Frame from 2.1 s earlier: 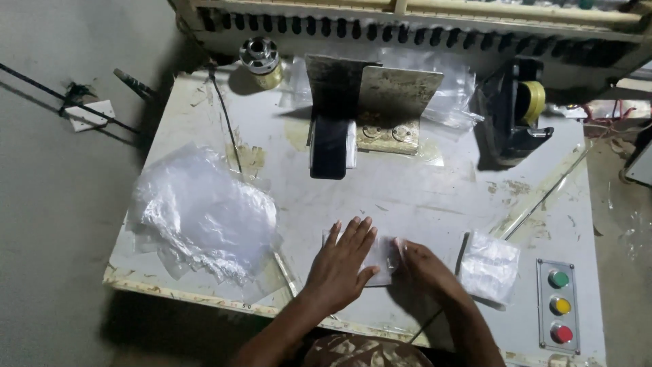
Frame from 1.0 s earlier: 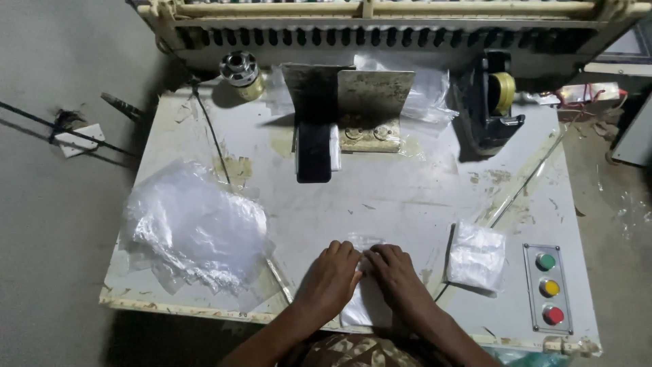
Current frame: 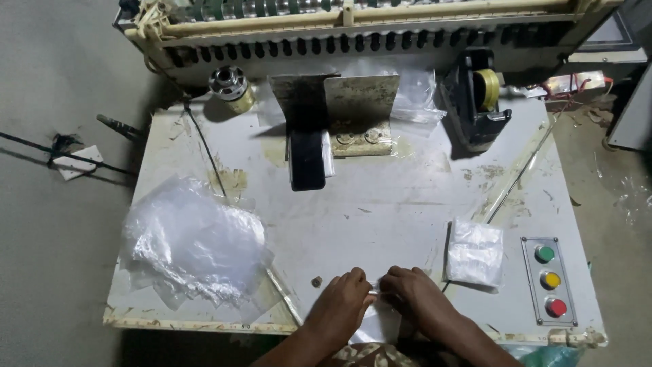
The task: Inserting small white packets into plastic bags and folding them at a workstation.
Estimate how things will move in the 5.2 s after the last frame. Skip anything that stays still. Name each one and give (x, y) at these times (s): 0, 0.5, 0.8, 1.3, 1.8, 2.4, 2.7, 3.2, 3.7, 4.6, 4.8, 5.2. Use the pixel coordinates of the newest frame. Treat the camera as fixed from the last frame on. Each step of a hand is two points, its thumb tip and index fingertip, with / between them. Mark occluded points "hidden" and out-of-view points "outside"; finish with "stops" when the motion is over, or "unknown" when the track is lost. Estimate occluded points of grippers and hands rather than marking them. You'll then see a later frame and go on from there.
white packet in clear bag: (377, 319) (374, 287) (383, 226) (391, 233) (418, 235) (478, 255) (498, 266) hidden hidden hidden hidden hidden
green woven sack: (540, 357) (540, 357) (540, 357) (540, 357) (540, 357) (540, 357) (540, 357) (540, 357) (540, 357) (615, 283) (604, 286) outside
left hand: (371, 297)/(368, 296) (372, 277)/(375, 259) (365, 242)/(381, 224) (374, 252)/(391, 241) (423, 258)/(433, 254) (464, 234)/(431, 216) (473, 266)/(453, 236) (509, 307)/(512, 277) (545, 296)/(539, 259) (483, 293)/(478, 297) (581, 299)/(565, 265) (562, 306)/(574, 279)
right hand: (383, 295)/(383, 297) (386, 272)/(384, 266) (509, 102)/(519, 101) (507, 119)/(499, 128) (434, 264)/(439, 263) (487, 267)/(511, 266) (507, 282)/(496, 290) (557, 337)/(556, 347) (484, 319)/(501, 310) (528, 255)/(527, 261) (523, 283)/(515, 286) (617, 252)/(613, 244)

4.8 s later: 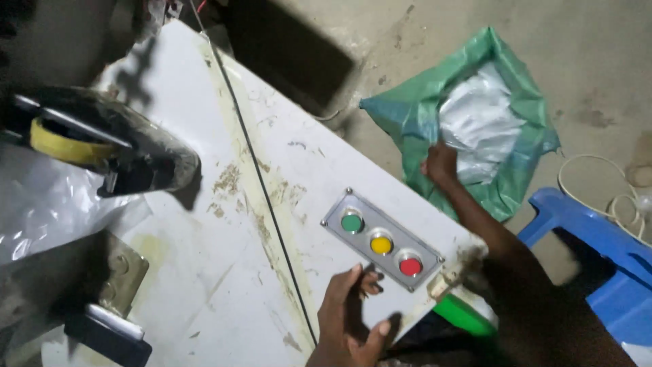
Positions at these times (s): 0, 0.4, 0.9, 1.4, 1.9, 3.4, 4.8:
green woven sack: (471, 127) outside stops
bundle of white plastic bags: (56, 209) (56, 209) (56, 209) (56, 209) (56, 209) (61, 226) (212, 279)
left hand: (384, 323)/(356, 269) outside outside outside outside outside (174, 312)/(192, 275)
right hand: (429, 150)/(424, 161) (435, 107)/(428, 93) (73, 277)/(134, 230) (4, 254)/(50, 229) (8, 279)/(85, 223) (41, 240)/(81, 213) (239, 293)/(242, 303)

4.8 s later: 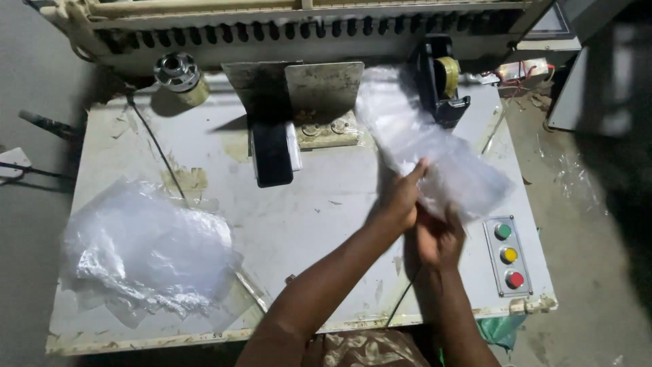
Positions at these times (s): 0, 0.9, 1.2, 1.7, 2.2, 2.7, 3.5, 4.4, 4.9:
bundle of white plastic bags: (397, 122) (298, 310) (279, 244) (345, 225) (354, 294) (343, 338) (350, 266) (272, 258) (306, 265)
bundle of white plastic bags: (464, 178) (373, 292) (424, 198) (414, 209) stops
clear plastic outer bag: hidden hidden hidden hidden hidden hidden hidden (193, 291) (266, 256)
left hand: (423, 172)/(421, 169) (300, 280)/(304, 269) (252, 242)/(261, 227) (330, 228)/(325, 218) (317, 281)/(318, 263) (320, 357)/(335, 344) (322, 263)/(320, 244) (192, 276)/(200, 270) (268, 284)/(271, 240)
right hand: (453, 199)/(449, 205) (360, 270)/(353, 268) (419, 195)/(431, 207) (342, 240)/(344, 224) (366, 312)/(354, 288) (373, 340)/(355, 300) (362, 272)/(364, 272) (270, 273)/(269, 259) (336, 270)/(318, 253)

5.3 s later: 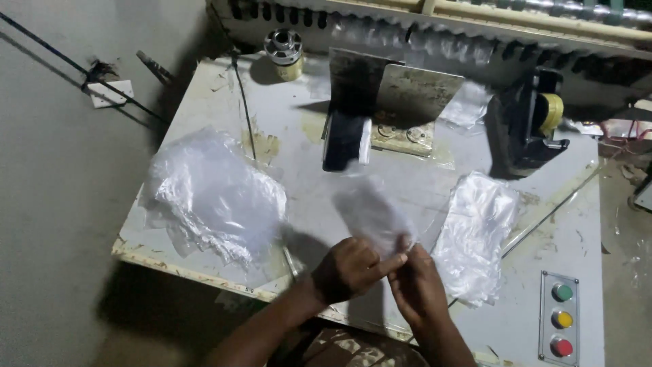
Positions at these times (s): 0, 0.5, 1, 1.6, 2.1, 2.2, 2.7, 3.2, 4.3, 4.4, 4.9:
bundle of white plastic bags: (375, 214) (377, 260) (375, 258) (384, 284) (380, 302) (381, 306) (386, 262) (386, 237) (426, 283) stops
clear plastic outer bag: (375, 214) (380, 260) (380, 256) (386, 276) (380, 302) (381, 306) (386, 262) (386, 237) (426, 283) stops
left hand: (386, 260)/(398, 250) (384, 268)/(378, 229) (376, 272)/(377, 237) (386, 269)/(384, 246) (370, 286)/(372, 284) (370, 289)/(372, 280) (379, 254)/(390, 243) (364, 258)/(397, 243) (434, 254)/(422, 214) (448, 219)/(426, 194) (478, 222)/(447, 211)
right hand: (388, 248)/(392, 255) (405, 244)/(389, 246) (364, 293)/(374, 251) (401, 273)/(399, 249) (391, 287)/(387, 287) (398, 289)/(389, 287) (408, 245)/(404, 235) (562, 110)/(543, 124) (474, 243)/(508, 240) (494, 222)/(527, 233) (487, 222)/(495, 215)

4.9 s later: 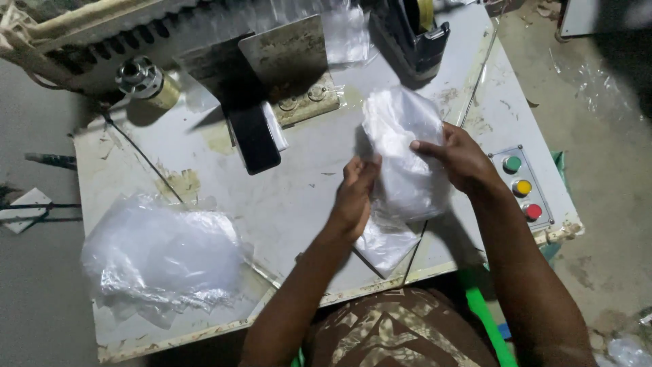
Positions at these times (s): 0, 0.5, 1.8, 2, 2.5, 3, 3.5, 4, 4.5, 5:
bundle of white plastic bags: (405, 153) (373, 317) (328, 247) (351, 246) (265, 245) (336, 261) (352, 208) (332, 194) (356, 222) (360, 218)
clear plastic outer bag: hidden hidden hidden hidden (220, 264) (287, 242) (319, 202) (335, 194) (364, 218) (361, 218)
left hand: (388, 155)/(368, 153) (345, 315)/(344, 315) (304, 256)/(291, 223) (219, 256)/(207, 253) (201, 271)/(210, 254) (325, 252)/(318, 237) (323, 214)/(319, 185) (379, 241)/(395, 226) (368, 239)/(345, 203) (351, 228)/(337, 198)
right hand: (403, 147)/(410, 135) (397, 314)/(370, 306) (339, 256)/(339, 243) (347, 267)/(339, 240) (271, 259)/(274, 243) (345, 262)/(329, 251) (363, 205)/(354, 191) (371, 213)/(361, 211) (392, 190)/(383, 183) (367, 223)/(360, 186)

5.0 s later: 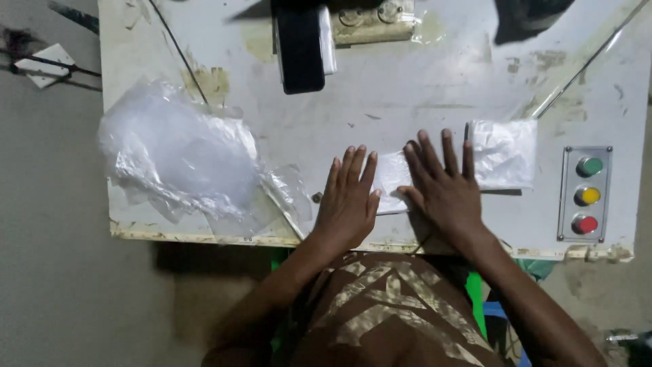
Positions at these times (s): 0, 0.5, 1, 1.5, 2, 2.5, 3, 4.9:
bundle of white plastic bags: (392, 183) (390, 221) (393, 226) (403, 155) (421, 159) (443, 170) (499, 142) hidden
clear plastic outer bag: (392, 183) (390, 215) (393, 226) (403, 155) (421, 159) (443, 170) (499, 142) hidden
left hand: (379, 192)/(374, 155) (389, 204)/(386, 188) (388, 207)/(395, 180) (378, 176)/(406, 157) (395, 186)/(423, 170) (438, 201)/(459, 189) (254, 204)/(243, 200) unknown
right hand: (397, 191)/(403, 149) (399, 204)/(395, 188) (411, 208)/(394, 190) outside (557, 22)/(545, 28) (459, 201)/(475, 193) (492, 164)/(523, 162) (569, 159)/(564, 139)

